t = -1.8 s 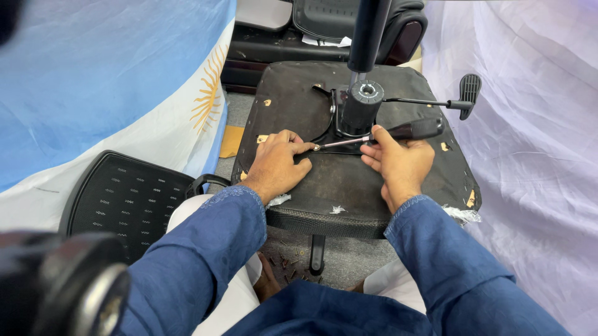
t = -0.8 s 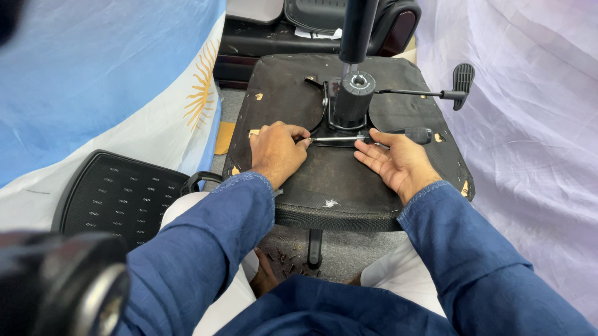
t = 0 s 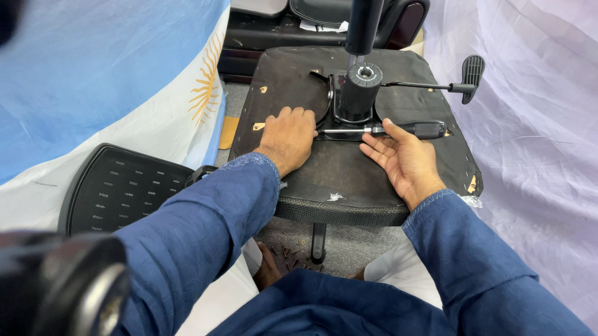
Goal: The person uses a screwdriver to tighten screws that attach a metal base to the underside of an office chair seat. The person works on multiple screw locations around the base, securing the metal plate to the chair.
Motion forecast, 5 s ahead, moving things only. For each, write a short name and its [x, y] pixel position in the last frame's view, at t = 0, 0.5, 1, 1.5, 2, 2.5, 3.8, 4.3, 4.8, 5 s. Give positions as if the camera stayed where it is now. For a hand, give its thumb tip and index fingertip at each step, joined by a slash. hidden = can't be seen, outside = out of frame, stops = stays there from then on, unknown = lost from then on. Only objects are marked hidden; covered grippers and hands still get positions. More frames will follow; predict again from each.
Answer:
black-handled screwdriver: [391, 130] [390, 130] [389, 128] [390, 122] [391, 126] [389, 121] [276, 148] [249, 137] [247, 132] [248, 126]
left hand: [317, 133]/[306, 128] [319, 136]/[307, 124] [319, 132]/[301, 123] [311, 127]/[307, 125] [310, 128]/[309, 130] [308, 130]/[300, 132] [288, 141]/[287, 135] [259, 142]/[263, 136] [251, 139]/[262, 135] [252, 133]/[263, 124]
right hand: [388, 120]/[382, 128] [387, 121]/[380, 126] [385, 119]/[378, 126] [382, 114]/[378, 123] [386, 115]/[381, 124] [384, 111]/[375, 121] [314, 141]/[312, 129] [315, 131]/[322, 120] [315, 132]/[320, 125] [315, 132]/[319, 126]

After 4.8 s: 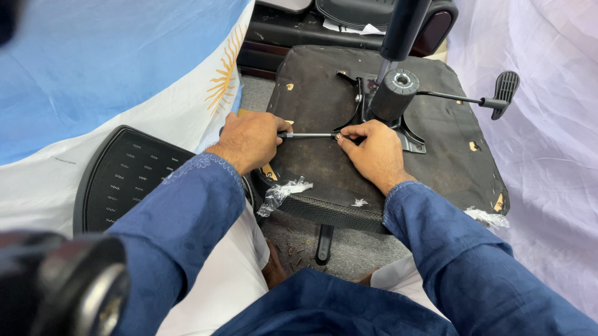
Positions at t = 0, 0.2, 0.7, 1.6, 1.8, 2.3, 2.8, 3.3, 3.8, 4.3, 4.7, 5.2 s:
black-handled screwdriver: [273, 135] [274, 130] [274, 118] [271, 114] [272, 117] [274, 119] [271, 133] stops
left hand: [277, 142]/[287, 139] [278, 137]/[289, 129] [274, 124]/[288, 121] [274, 121]/[285, 114] [275, 123]/[286, 117] [276, 127]/[288, 121] [276, 138]/[287, 130] [279, 140]/[291, 133] [280, 137]/[291, 131] [302, 134]/[295, 133] stops

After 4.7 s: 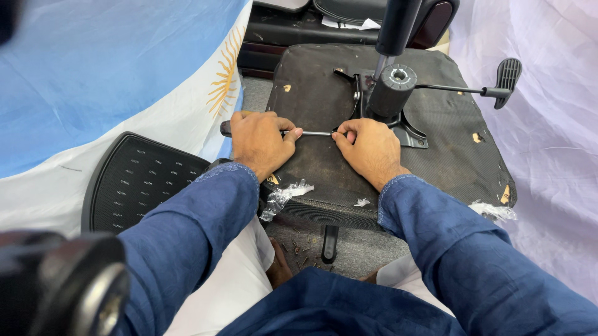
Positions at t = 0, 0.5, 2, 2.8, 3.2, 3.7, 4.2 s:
black-handled screwdriver: [271, 131] [273, 132] [320, 96] [340, 79] [354, 80] [360, 80] [360, 80]
left hand: [300, 132]/[292, 134] [302, 131]/[291, 132] [333, 135]/[332, 116] [342, 148]/[338, 134] [341, 148]/[330, 136] [343, 151]/[339, 137] [343, 152]/[340, 134]
right hand: [334, 138]/[340, 137] [335, 135]/[340, 136] [342, 122]/[338, 113] [342, 107]/[345, 93] [345, 108]/[349, 96] [347, 109]/[352, 97] [347, 108]/[354, 97]

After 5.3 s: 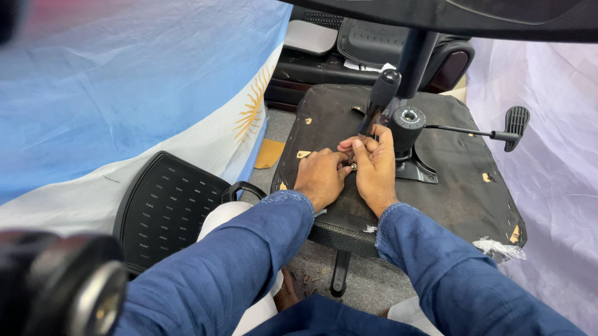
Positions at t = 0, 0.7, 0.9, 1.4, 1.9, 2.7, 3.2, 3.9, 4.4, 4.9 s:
black-handled screwdriver: [373, 114] [372, 114] [374, 112] [355, 112] [353, 113] [356, 110] [358, 111] [365, 110] stops
right hand: [357, 141]/[363, 129] [359, 140]/[365, 128] [360, 137]/[366, 127] [349, 140]/[345, 126] [350, 139]/[345, 126] [351, 137]/[346, 123] [353, 137]/[347, 125] [347, 133]/[367, 117] [349, 133]/[351, 110] [350, 120]/[365, 84]

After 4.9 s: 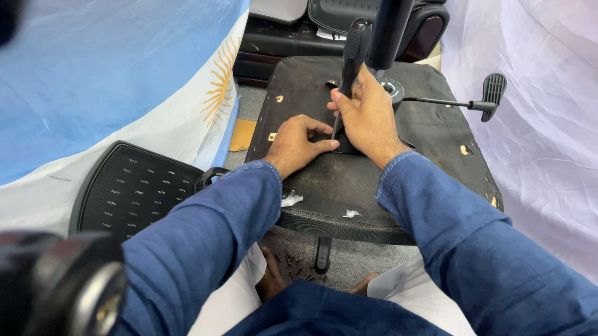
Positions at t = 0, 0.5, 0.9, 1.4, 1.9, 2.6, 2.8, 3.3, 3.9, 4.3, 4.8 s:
black-handled screwdriver: [348, 79] [345, 131] [369, 152] [372, 152] [391, 155] [370, 139] [352, 149] [387, 147] [407, 132] [416, 139] [433, 143]
black office chair seat with metal base: [373, 142] [382, 142] [391, 137] [390, 131] [394, 121] [378, 100] [371, 102] [368, 103] [352, 91] [348, 99] [351, 106]
left hand: [337, 146]/[329, 132] [297, 143]/[271, 121] [346, 177]/[324, 176] [322, 139]/[313, 129] [314, 128]/[288, 102] [323, 138]/[314, 137] [305, 126]/[292, 102] [337, 151]/[316, 121] [272, 98]/[229, 95] [271, 121]/[249, 118] [251, 135]/[244, 147]
right hand: [335, 93]/[350, 52] [338, 140]/[339, 124] [363, 159]/[364, 146] [367, 162]/[368, 149] [388, 160]/[388, 148] [361, 144]/[366, 131] [341, 153]/[351, 142] [380, 154]/[389, 148] [390, 137]/[407, 129] [399, 143]/[415, 139] [418, 148]/[437, 148]

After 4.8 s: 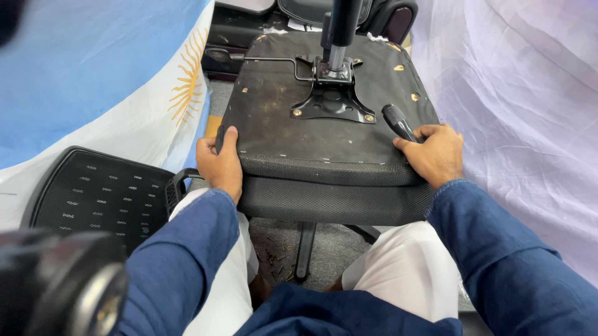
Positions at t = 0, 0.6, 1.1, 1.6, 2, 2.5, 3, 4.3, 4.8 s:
black-handled screwdriver: [409, 136] [412, 136] [359, 104] [363, 75] [349, 77] [345, 71] [362, 73] [364, 80] [353, 79]
black office chair seat with metal base: [331, 99] [333, 104] [335, 111] [335, 111] [339, 116] [347, 116] [343, 125] stops
left hand: [230, 129]/[223, 142] [233, 137]/[215, 144] [334, 143]/[330, 133] [326, 126]/[329, 118] [299, 137]/[296, 114] [316, 148]/[313, 128] [339, 158]/[333, 133] [346, 131]/[350, 128] [347, 134]/[342, 128]
right hand: [396, 141]/[413, 141] [398, 141]/[415, 137] [348, 107]/[344, 107] [351, 86]/[357, 67] [336, 91]/[344, 64] [333, 90]/[337, 61] [350, 93]/[356, 61] [344, 97]/[351, 87] [339, 99]/[339, 78]

